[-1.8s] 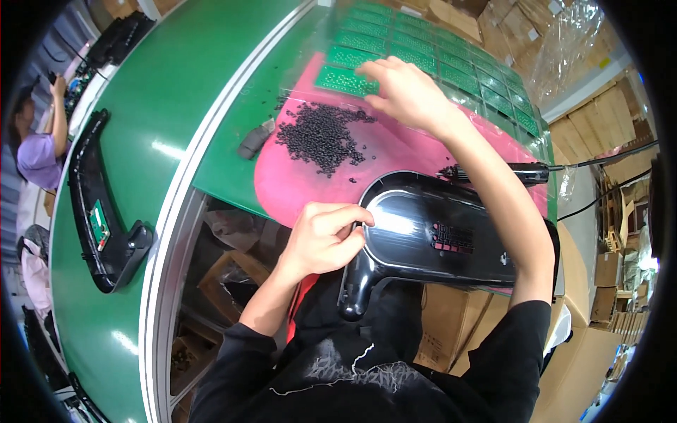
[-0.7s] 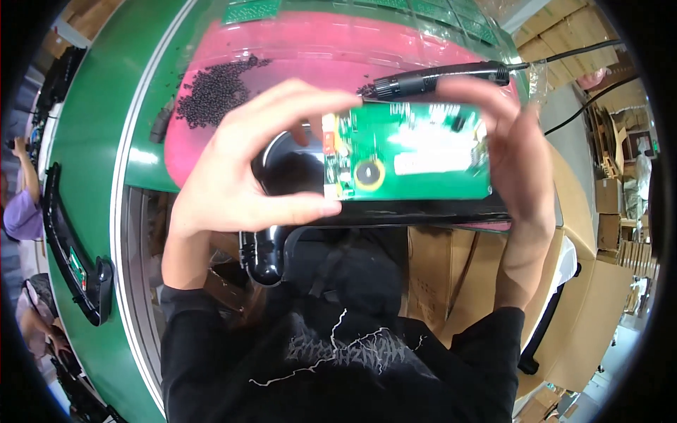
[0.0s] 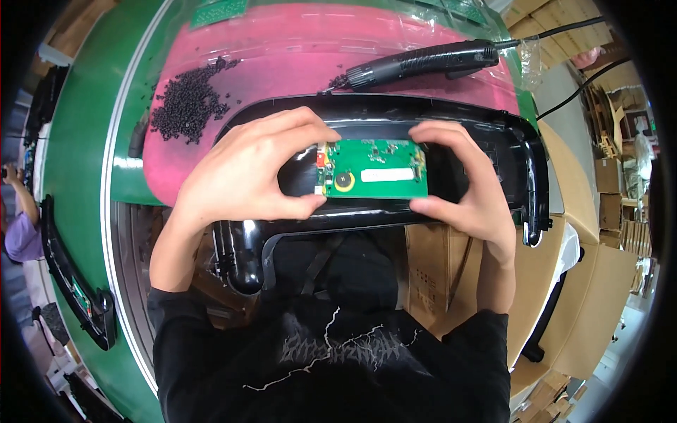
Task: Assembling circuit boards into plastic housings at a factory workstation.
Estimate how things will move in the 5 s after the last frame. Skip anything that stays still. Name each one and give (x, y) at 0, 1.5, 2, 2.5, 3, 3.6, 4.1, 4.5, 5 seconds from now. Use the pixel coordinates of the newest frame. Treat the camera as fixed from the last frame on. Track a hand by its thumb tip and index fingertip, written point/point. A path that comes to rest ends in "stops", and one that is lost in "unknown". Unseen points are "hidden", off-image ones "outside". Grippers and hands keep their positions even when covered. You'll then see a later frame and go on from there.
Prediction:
green circuit board: (372, 169) (359, 153) (354, 147) (342, 128) stops
black electric screwdriver: (423, 62) (411, 39) (381, 0) (405, 38) (400, 119) (359, 130) (427, 57) (419, 60) (404, 42)
left hand: (310, 197)/(332, 137) (303, 183)/(318, 119) (301, 175)/(312, 112) (295, 120)/(285, 90) (278, 118)/(280, 109) (283, 142)/(288, 135) (298, 122)/(301, 112) (302, 138)/(305, 129) (302, 133)/(301, 124)
right hand: (415, 205)/(422, 140) (439, 14)/outside outside outside (611, 168)/(545, 51) (544, 272)/(518, 85) (481, 44)/(424, 16) (467, 45)/(417, 23) (431, 29)/(392, 21)

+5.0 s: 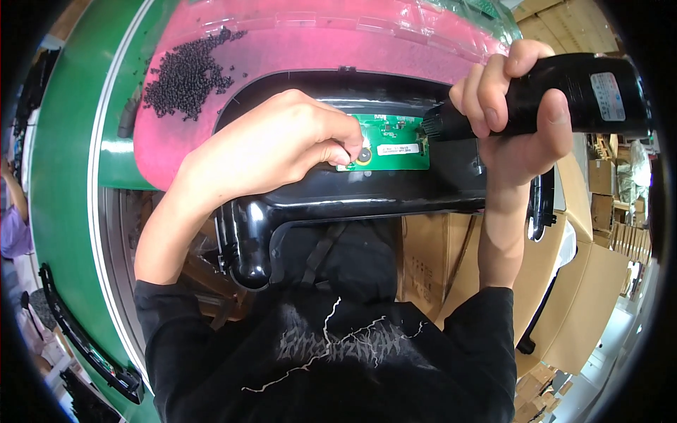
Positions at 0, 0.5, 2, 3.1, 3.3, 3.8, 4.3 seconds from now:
black electric screwdriver: (529, 100) (515, 158) (419, 30) (477, 200) (467, 198) (413, 210) (514, 228)
left hand: (343, 161)/(342, 149) (339, 151)/(342, 139) (311, 96)/(307, 102) (331, 136)/(335, 116) (329, 125)/(328, 115) (327, 119)/(315, 105) (337, 152)/(332, 130)
right hand: (570, 107)/(514, 58) (630, 235)/(606, 91) (448, 34)/outside (609, 271)/(489, 82) (598, 269)/(473, 84) (456, 348)/(391, 102) unknown

